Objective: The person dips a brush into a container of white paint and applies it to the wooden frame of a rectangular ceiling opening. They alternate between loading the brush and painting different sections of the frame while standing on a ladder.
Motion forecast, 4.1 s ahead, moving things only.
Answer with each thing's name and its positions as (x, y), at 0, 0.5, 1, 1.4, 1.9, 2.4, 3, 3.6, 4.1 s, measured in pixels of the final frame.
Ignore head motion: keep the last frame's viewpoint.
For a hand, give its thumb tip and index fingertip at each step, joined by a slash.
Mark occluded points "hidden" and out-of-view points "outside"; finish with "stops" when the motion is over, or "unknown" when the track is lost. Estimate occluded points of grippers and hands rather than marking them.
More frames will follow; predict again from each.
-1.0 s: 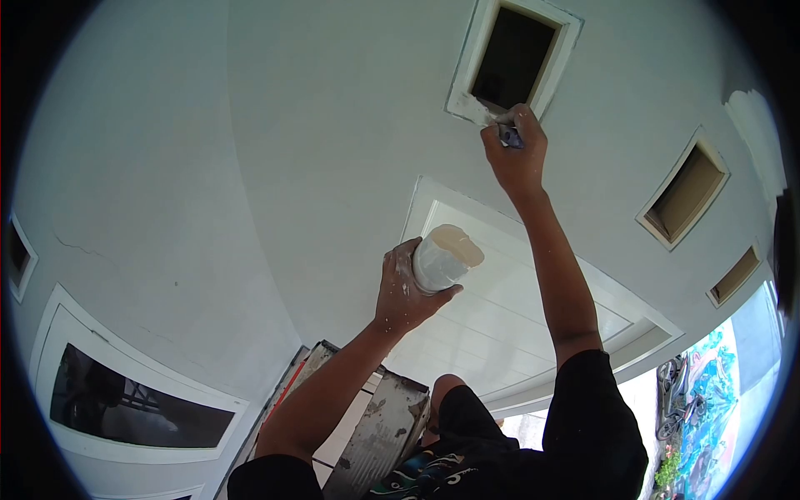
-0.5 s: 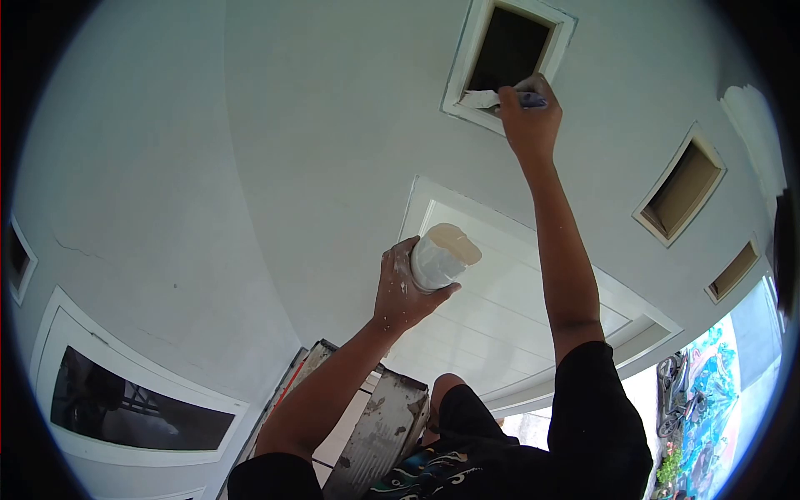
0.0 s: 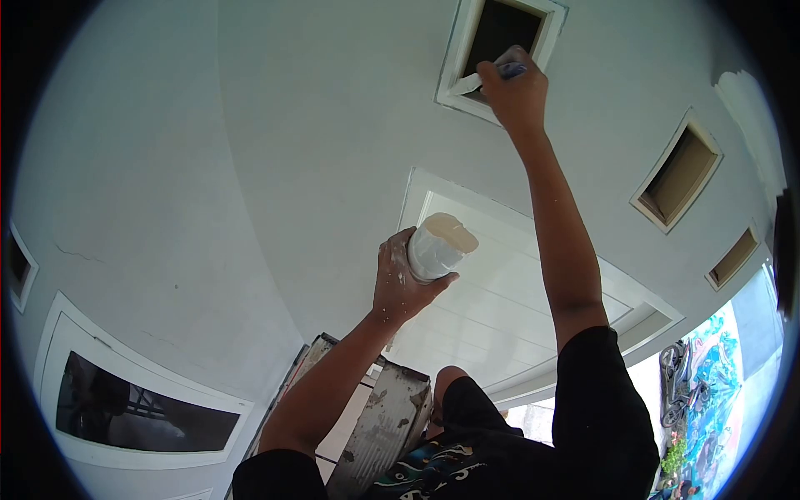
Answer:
paintbrush with blue handle: (488, 77) (483, 81) (490, 118) (492, 120) (488, 117) (513, 128) (579, 139) (609, 63) outside
right hand: (480, 67)/(492, 74) (477, 70)/(490, 69) (485, 127)/(500, 115) (487, 126)/(500, 121) (484, 123)/(499, 118) (508, 134)/(522, 132) (576, 139)/(586, 144) (609, 70)/(616, 62) outside

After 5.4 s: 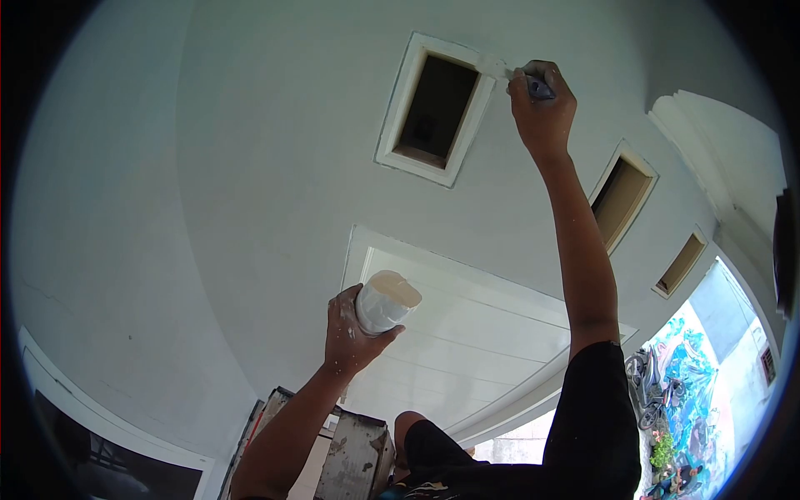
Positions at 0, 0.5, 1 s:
paintbrush with blue handle: (515, 76) (522, 93) (465, 306)
right hand: (513, 73)/(520, 72) (531, 87)/(534, 89) (471, 302)/(474, 299)

